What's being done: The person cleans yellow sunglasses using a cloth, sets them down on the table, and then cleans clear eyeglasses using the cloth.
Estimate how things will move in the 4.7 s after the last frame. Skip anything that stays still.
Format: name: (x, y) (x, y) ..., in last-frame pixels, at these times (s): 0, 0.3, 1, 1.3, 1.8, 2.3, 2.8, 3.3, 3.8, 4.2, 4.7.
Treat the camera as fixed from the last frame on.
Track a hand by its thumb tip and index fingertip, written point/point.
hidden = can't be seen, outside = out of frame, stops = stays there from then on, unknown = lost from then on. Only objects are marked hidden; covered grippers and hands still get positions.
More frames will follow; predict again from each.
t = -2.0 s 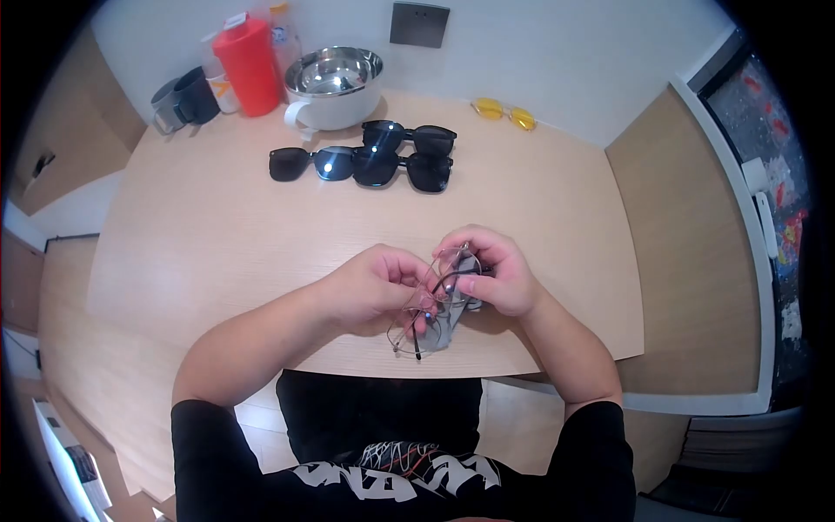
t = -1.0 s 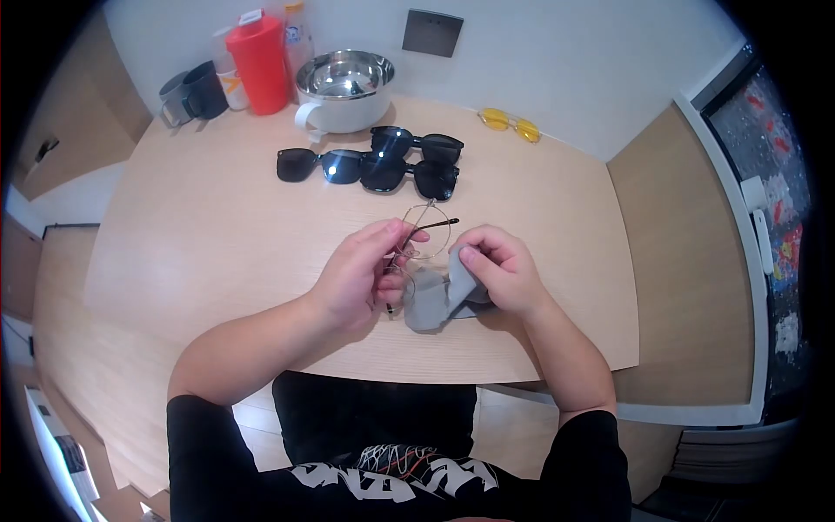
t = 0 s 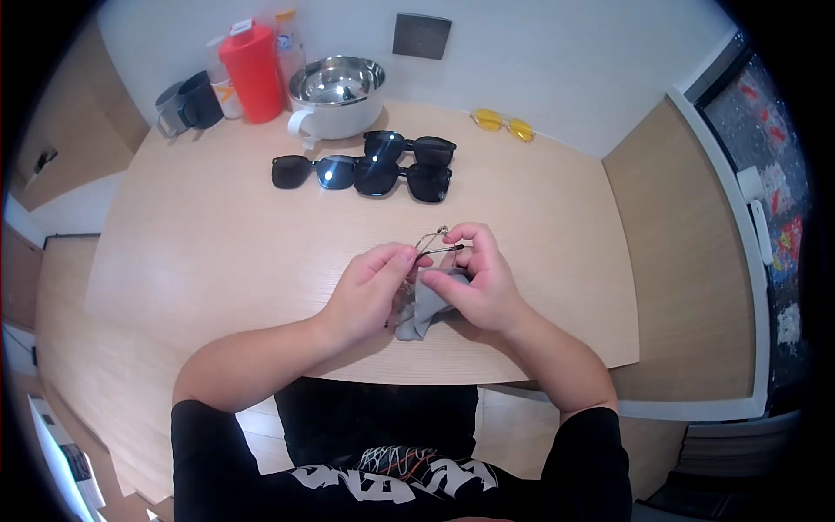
clear wire-framed eyeglasses: (417, 275) (417, 281) (417, 281) (416, 279) (410, 293) (404, 295) (409, 291) (412, 283) stops
left hand: (406, 251)/(426, 269) (407, 254)/(424, 270) (411, 251)/(429, 271) (408, 255)/(426, 274) (410, 256)/(424, 281) (403, 252)/(424, 288) (405, 255)/(426, 290) (393, 243)/(420, 279) (385, 240)/(419, 272) stops
right hand: (431, 279)/(448, 244) (429, 275)/(445, 234) (440, 265)/(464, 221) (421, 287)/(445, 230) (424, 272)/(451, 221) (416, 287)/(441, 230) (416, 289)/(432, 240) (420, 285)/(439, 229) (424, 277)/(441, 226) unknown

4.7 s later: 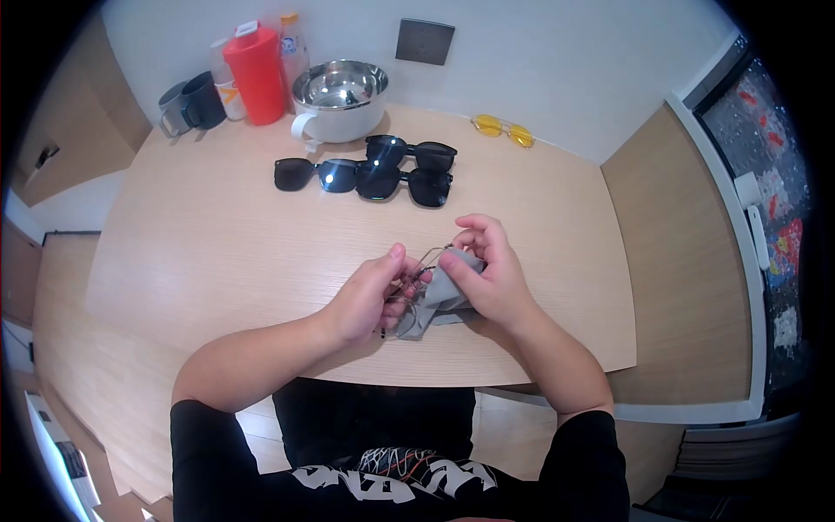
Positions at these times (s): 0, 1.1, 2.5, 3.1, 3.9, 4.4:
grey cleaning cloth: (440, 292) (432, 305) (427, 310) (436, 297) (437, 293) (429, 306)
right hand: (437, 271)/(456, 224) (429, 286)/(451, 228) (419, 301)/(439, 236) (430, 280)/(454, 226) (430, 275)/(456, 223) (420, 290)/(445, 232)

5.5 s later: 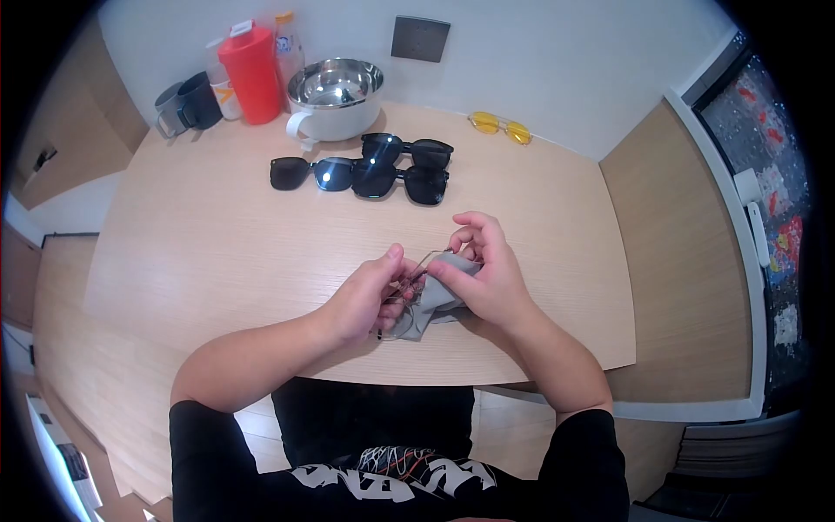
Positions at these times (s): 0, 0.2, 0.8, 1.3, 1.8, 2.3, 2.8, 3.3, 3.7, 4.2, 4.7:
grey cleaning cloth: (434, 295) (430, 306) (432, 296) (429, 310) (426, 309) (433, 296) (435, 295) (432, 304) (427, 314) (426, 314) (437, 293)
right hand: (430, 277)/(455, 223) (418, 292)/(441, 231) (425, 284)/(445, 230) (418, 299)/(431, 243) (415, 299)/(427, 247) (428, 277)/(443, 239) (429, 275)/(437, 274) (430, 291)/(441, 290) (427, 302)/(429, 288) (420, 294)/(434, 285) (426, 270)/(443, 241)

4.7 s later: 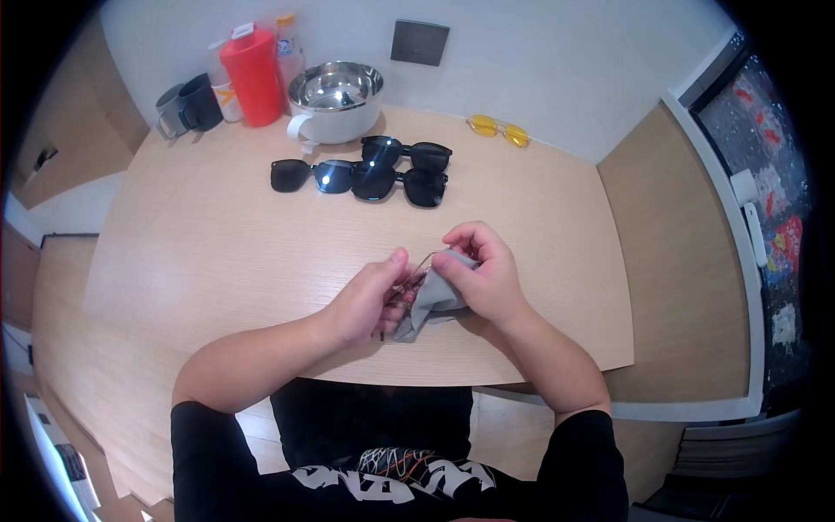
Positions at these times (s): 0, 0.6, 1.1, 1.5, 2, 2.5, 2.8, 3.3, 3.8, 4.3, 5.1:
clear wire-framed eyeglasses: (415, 286) (410, 290) (411, 291) (408, 296) (409, 297) (424, 281) (405, 302) (406, 300) (409, 298) (403, 295) (400, 296)
grey cleaning cloth: (438, 294) (426, 310) (426, 311) (427, 307) (433, 297) (424, 311) (430, 299) (423, 311) (431, 305) (425, 305) (423, 301)
left hand: (396, 245)/(426, 284) (403, 252)/(427, 293) (404, 252)/(427, 295) (407, 255)/(426, 297) (412, 258)/(427, 302) (417, 267)/(425, 310) (415, 263)/(428, 306) (411, 263)/(423, 307) (401, 251)/(428, 296) stops
right hand: (427, 271)/(444, 243) (413, 298)/(427, 252) (415, 300)/(433, 239) (420, 288)/(433, 240) (427, 274)/(440, 232) (417, 287)/(425, 248) (423, 278)/(435, 238) (416, 299)/(429, 247) (430, 303)/(429, 257) (422, 301)/(428, 267) (423, 288)/(434, 243)

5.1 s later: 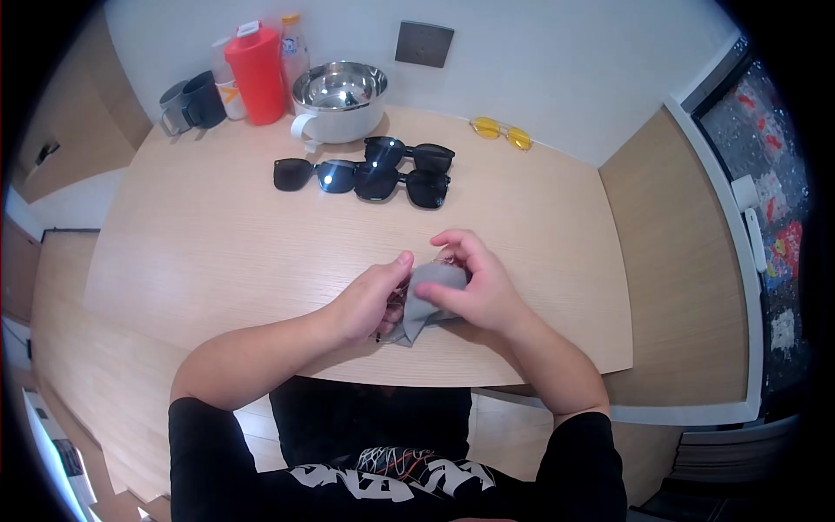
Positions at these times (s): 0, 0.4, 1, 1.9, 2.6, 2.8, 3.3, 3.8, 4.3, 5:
clear wire-framed eyeglasses: (402, 296) (401, 296) (403, 291) (407, 278) (405, 273) (406, 274) (411, 278) (411, 283) (401, 290) (401, 292)
grey cleaning cloth: (425, 301) (424, 303) (427, 298) (435, 289) (431, 294) (429, 296) (432, 298) (438, 290) (421, 306) (422, 306)
left hand: (402, 250)/(427, 291) (400, 249)/(423, 291) (399, 249)/(424, 291) (391, 241)/(419, 276) (382, 232)/(417, 271) (382, 233)/(415, 273) (392, 242)/(424, 278) (397, 244)/(426, 284) (401, 249)/(418, 294) (403, 251)/(424, 295)
right hand: (425, 289)/(437, 244) (420, 295)/(434, 247) (430, 285)/(445, 233) (437, 268)/(451, 226) (434, 273)/(441, 237) (429, 280)/(435, 243) (432, 276)/(443, 238) (438, 270)/(454, 228) (418, 290)/(438, 241) (418, 295)/(440, 240)

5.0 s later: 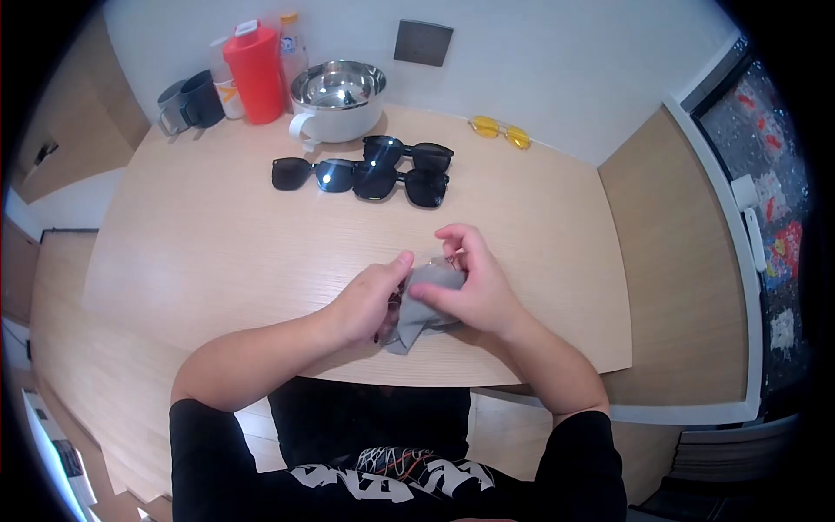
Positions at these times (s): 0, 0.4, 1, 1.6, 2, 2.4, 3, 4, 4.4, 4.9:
clear wire-framed eyeglasses: (401, 291) (409, 268) (422, 263) (425, 260) (420, 263) (416, 260) (413, 250) (417, 254) (420, 256) (421, 260)
grey cleaning cloth: (421, 305) (419, 305) (410, 309) (414, 307) (410, 310) stops
left hand: (402, 250)/(424, 294) (388, 237)/(427, 274) (389, 233)/(443, 269) (391, 236)/(439, 268) (388, 234)/(444, 264) (373, 225)/(434, 248) (351, 225)/(426, 231) (412, 258)/(430, 249) (413, 251)/(432, 255) (402, 248)/(433, 255)
right hand: (417, 294)/(439, 239) (412, 293)/(439, 237) (408, 286)/(458, 218) (402, 288)/(465, 212) (400, 295)/(462, 214) (398, 295)/(466, 211) (405, 288)/(471, 211) (397, 303)/(434, 227) (404, 298)/(441, 228) (406, 302)/(437, 234)

